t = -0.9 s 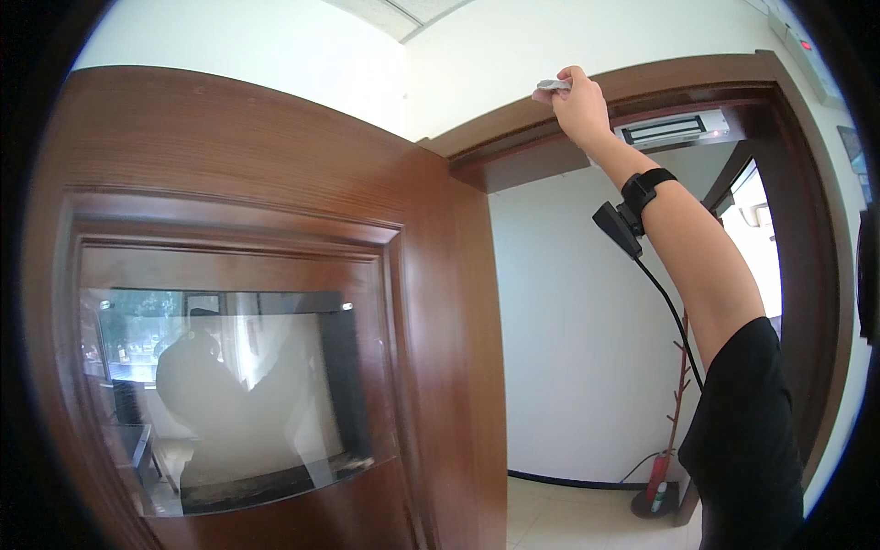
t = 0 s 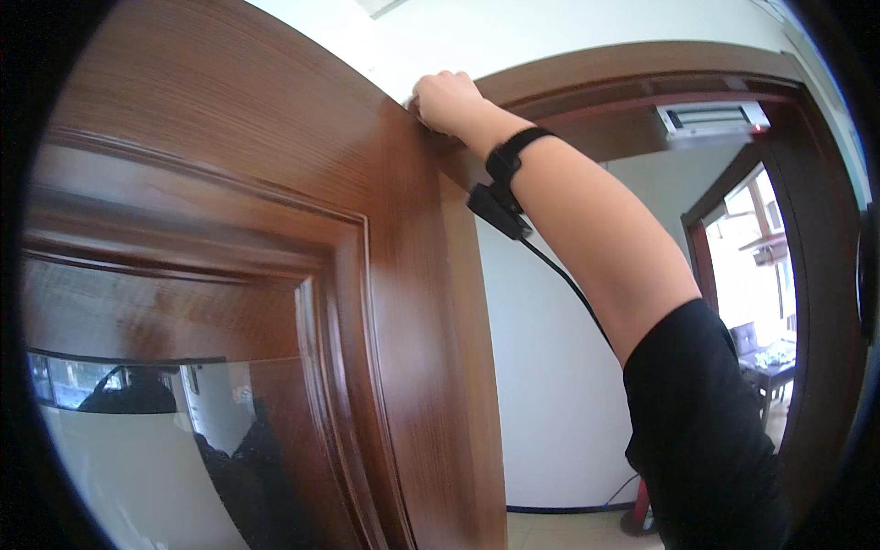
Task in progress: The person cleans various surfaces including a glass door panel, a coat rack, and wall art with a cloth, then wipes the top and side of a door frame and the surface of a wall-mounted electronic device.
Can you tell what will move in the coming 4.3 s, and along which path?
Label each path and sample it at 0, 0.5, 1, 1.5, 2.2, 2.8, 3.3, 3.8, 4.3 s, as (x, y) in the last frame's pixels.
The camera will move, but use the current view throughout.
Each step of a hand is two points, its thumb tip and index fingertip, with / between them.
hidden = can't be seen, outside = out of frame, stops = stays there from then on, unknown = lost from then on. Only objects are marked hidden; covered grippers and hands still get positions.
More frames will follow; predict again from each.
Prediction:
pink and grey cleaning cloth: (414, 106) (499, 101) (666, 61) (760, 68) (768, 44) (787, 52) (779, 36) (768, 46) (721, 40)
left hand: outside outside outside (740, 456)/(729, 448) (701, 532)/(691, 528) outside outside outside outside
right hand: (422, 109)/(424, 112) (495, 83)/(499, 80) (664, 51)/(660, 47) (755, 55)/(754, 53) (776, 47)/(774, 50) (778, 44)/(783, 37) (781, 29)/(783, 31) (772, 46)/(772, 40) (728, 39)/(725, 36)

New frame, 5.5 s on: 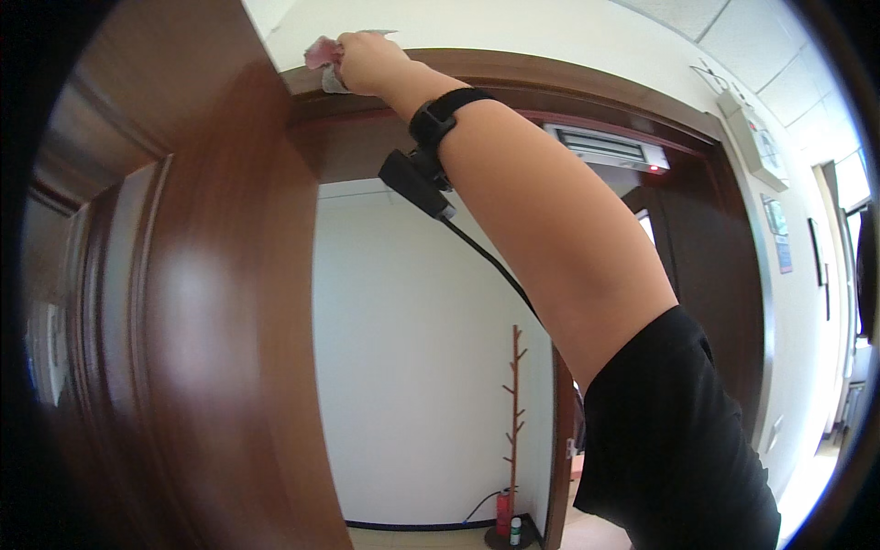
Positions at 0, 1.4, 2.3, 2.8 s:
pink and grey cleaning cloth: (327, 62) (753, 529) (809, 272) (739, 132)
left hand: outside outside (729, 516)/(715, 508) (740, 484)/(730, 474)
right hand: (341, 66)/(344, 59) (768, 505)/(751, 521) (810, 274)/(810, 263) (740, 130)/(738, 114)

